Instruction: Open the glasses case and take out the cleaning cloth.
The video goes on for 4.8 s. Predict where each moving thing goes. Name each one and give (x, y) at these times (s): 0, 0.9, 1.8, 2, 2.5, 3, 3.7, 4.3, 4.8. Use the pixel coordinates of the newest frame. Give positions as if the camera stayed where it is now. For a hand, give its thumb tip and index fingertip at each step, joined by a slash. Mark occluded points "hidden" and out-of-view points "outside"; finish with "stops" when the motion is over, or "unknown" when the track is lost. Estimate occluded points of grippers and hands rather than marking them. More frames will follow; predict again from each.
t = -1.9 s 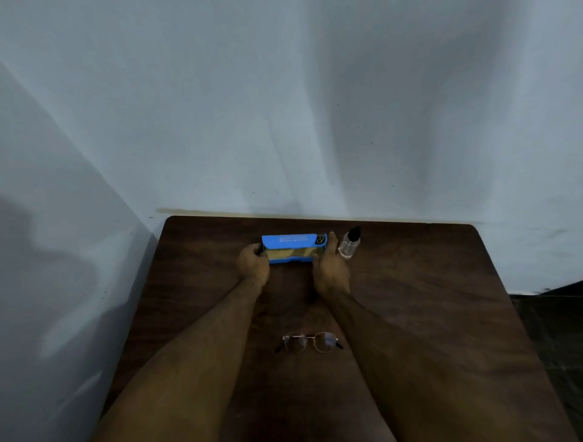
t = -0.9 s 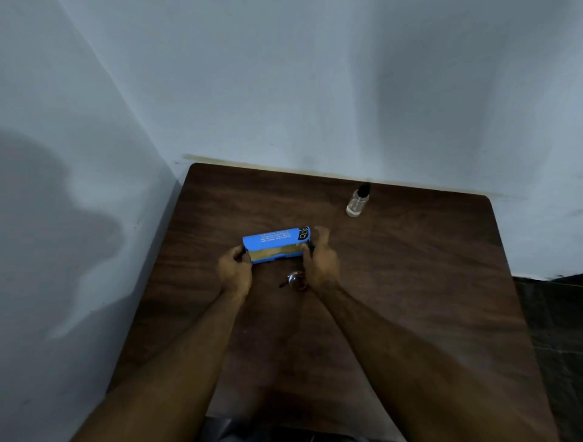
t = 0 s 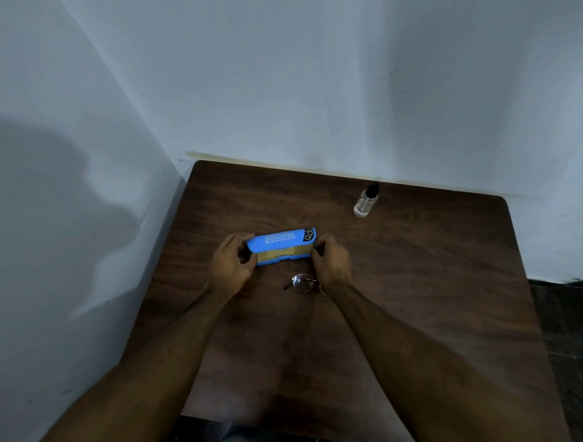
blue glasses case: (281, 247) (282, 238) (281, 238) (281, 235) (285, 234) (291, 235) (276, 227) (291, 229) (291, 229)
yellow cleaning cloth: (283, 253) (282, 249) (273, 247) (271, 245) (265, 245) (262, 245) (265, 220) (280, 201) (293, 203)
left hand: (255, 257)/(251, 236) (250, 218)/(246, 231) (255, 250)/(249, 241) (257, 251)/(250, 242) (253, 249)/(250, 244) (254, 249)/(252, 244) (273, 235)/(261, 213) (286, 208)/(284, 180) (292, 186)/(290, 178)
right hand: (314, 251)/(316, 246) (314, 252)/(316, 248) (290, 246)/(287, 238) (288, 246)/(286, 236) (269, 232)/(272, 236) (260, 242)/(261, 238) (268, 216)/(270, 213) (284, 185)/(279, 184) (305, 177)/(305, 162)

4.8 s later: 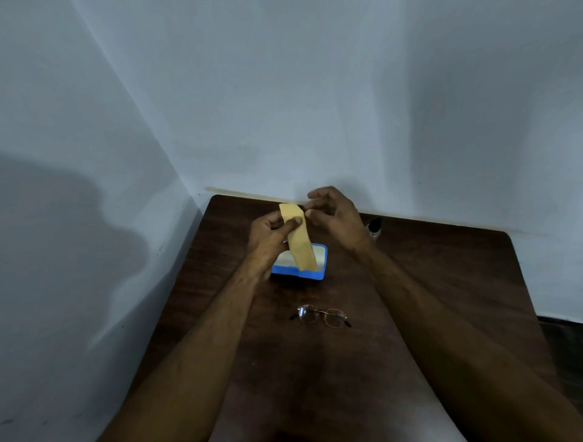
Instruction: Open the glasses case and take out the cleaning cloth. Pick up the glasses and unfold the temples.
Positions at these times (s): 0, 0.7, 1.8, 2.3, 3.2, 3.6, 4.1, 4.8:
yellow cleaning cloth: (299, 237) (299, 255) (276, 290) (271, 306) (282, 307) stops
wire-framed glasses: (322, 315) (322, 315) (322, 315) (322, 315) (317, 313) (319, 297) (323, 271) (334, 260)
left hand: (298, 222)/(297, 214) (296, 240)/(298, 230) (265, 285)/(263, 282) (260, 303)/(258, 300) (312, 325)/(313, 329) (314, 309)/(315, 308) (331, 279)/(335, 274) (328, 257)/(333, 261)
right hand: (309, 214)/(310, 201) (300, 251)/(297, 253) (293, 289)/(293, 283) (288, 298)/(284, 287) (324, 312)/(329, 314) (325, 298)/(322, 296) (333, 283)/(335, 277) (372, 241)/(368, 233)

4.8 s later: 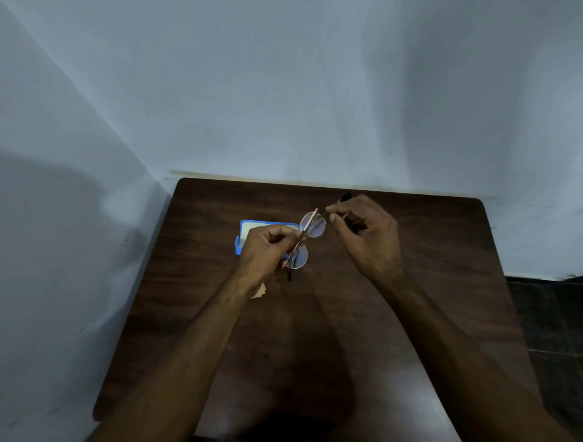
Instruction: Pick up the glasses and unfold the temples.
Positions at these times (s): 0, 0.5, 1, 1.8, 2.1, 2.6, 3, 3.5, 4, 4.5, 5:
wire-framed glasses: (303, 239) (302, 241) (298, 245) (306, 235) (311, 227) (310, 222) (311, 215) (311, 216) (306, 211) (293, 217) (286, 200)
left hand: (294, 236)/(300, 240) (303, 230)/(302, 233) (294, 236)/(299, 238) (304, 225)/(307, 225) (298, 226)/(300, 221) (295, 219)/(294, 216) (277, 205)/(275, 201) (266, 205)/(265, 203) (326, 246)/(318, 236) (317, 229)/(307, 220) (296, 198)/(291, 202)
right hand: (334, 217)/(330, 208) (321, 235)/(314, 235) (326, 244)/(326, 243) (345, 221)/(347, 216) (356, 214)/(355, 212) (358, 208)/(356, 206) (359, 204)/(359, 200) (353, 207)/(351, 203) (327, 213)/(325, 210) (312, 211)/(312, 212) (336, 179)/(329, 180)

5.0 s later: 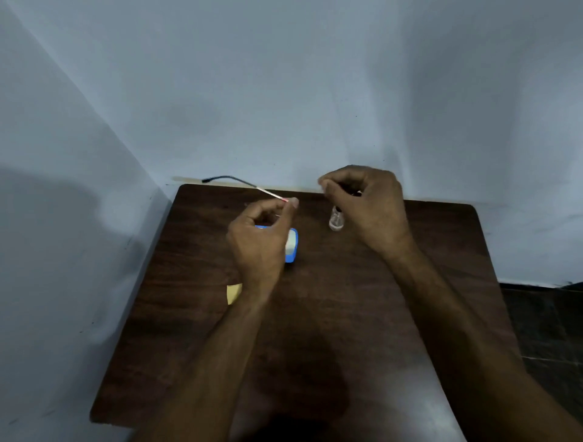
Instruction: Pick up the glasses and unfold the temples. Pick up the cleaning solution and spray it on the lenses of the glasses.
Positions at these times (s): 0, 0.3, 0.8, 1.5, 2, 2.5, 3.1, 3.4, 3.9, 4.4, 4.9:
wire-framed glasses: (281, 203) (281, 209) (278, 207) (272, 196) (302, 178) (302, 180) (276, 176) (272, 175) (267, 175) (276, 178) (302, 189)
clear spray bottle with black nozzle: (337, 217) (337, 217) (337, 217) (340, 192) (395, 202) (405, 224) (317, 252) (303, 257) (277, 250) (301, 228) (348, 238)
left hand: (291, 202)/(286, 205) (256, 197)/(258, 199) (250, 202)/(252, 200) (241, 192)/(248, 192) (265, 171)/(271, 170) (260, 170)/(267, 171) (232, 164)/(241, 165) (228, 162)/(237, 164) (224, 161)/(233, 164) (235, 165)/(242, 169) (262, 170)/(267, 177)
right hand: (327, 183)/(322, 184) (367, 200)/(363, 199) (351, 215)/(350, 207) (336, 196)/(349, 181) (389, 194)/(365, 190) (358, 210)/(388, 168) (320, 218)/(337, 194) (323, 217)/(320, 210) (313, 218)/(340, 154) (326, 224)/(328, 171) (367, 232)/(366, 179)

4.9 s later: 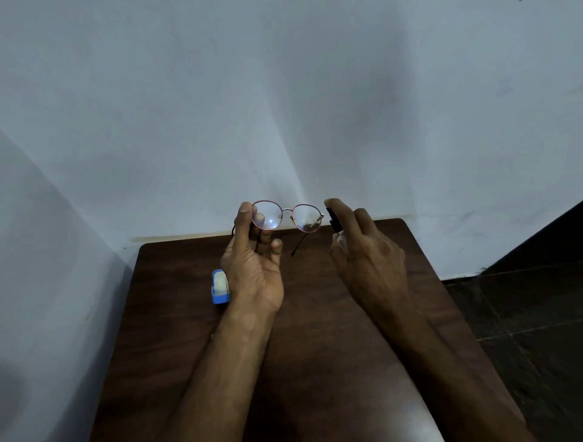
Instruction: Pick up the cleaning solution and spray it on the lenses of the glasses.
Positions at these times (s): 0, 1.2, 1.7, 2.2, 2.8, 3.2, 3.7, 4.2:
wire-framed glasses: (287, 215) (314, 226) (325, 229) (328, 229) (340, 230) (347, 231) (351, 233) (354, 234)
clear spray bottle with black nozzle: (339, 233) (363, 248) (366, 249) (373, 256) (355, 253) (358, 250) (359, 251) (351, 254)
left hand: (254, 205)/(258, 210) (283, 214)/(284, 220) (295, 217)/(296, 222) (298, 218)/(299, 223) (314, 224)/(317, 227) (322, 225)/(329, 229) (326, 227)/(334, 233) (328, 228)/(337, 232)
right hand: (340, 240)/(332, 200) (351, 254)/(358, 209) (360, 253)/(360, 214) (360, 261)/(364, 220) (344, 258)/(344, 223) (350, 256)/(350, 223) (349, 263)/(352, 223) (340, 264)/(342, 227)

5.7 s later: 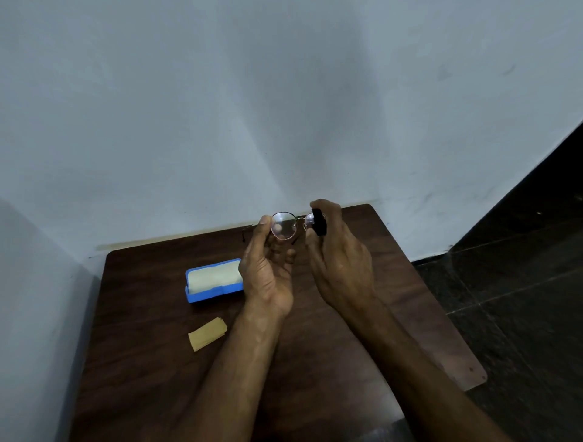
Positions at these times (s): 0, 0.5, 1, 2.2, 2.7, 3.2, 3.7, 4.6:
wire-framed glasses: (300, 222) (291, 228) (294, 218) (307, 231) (308, 234) (316, 243) (323, 248) (302, 239)
clear spray bottle with black nozzle: hidden (312, 241) (312, 248) (318, 227) (325, 218) (328, 208) (332, 193) (315, 227)
left hand: (273, 220)/(278, 220) (291, 236)/(287, 229) (293, 234)/(286, 222) (303, 241)/(300, 229) (306, 243)/(305, 235) (309, 242)/(307, 236) (305, 244)/(306, 236) (286, 239)/(287, 230)

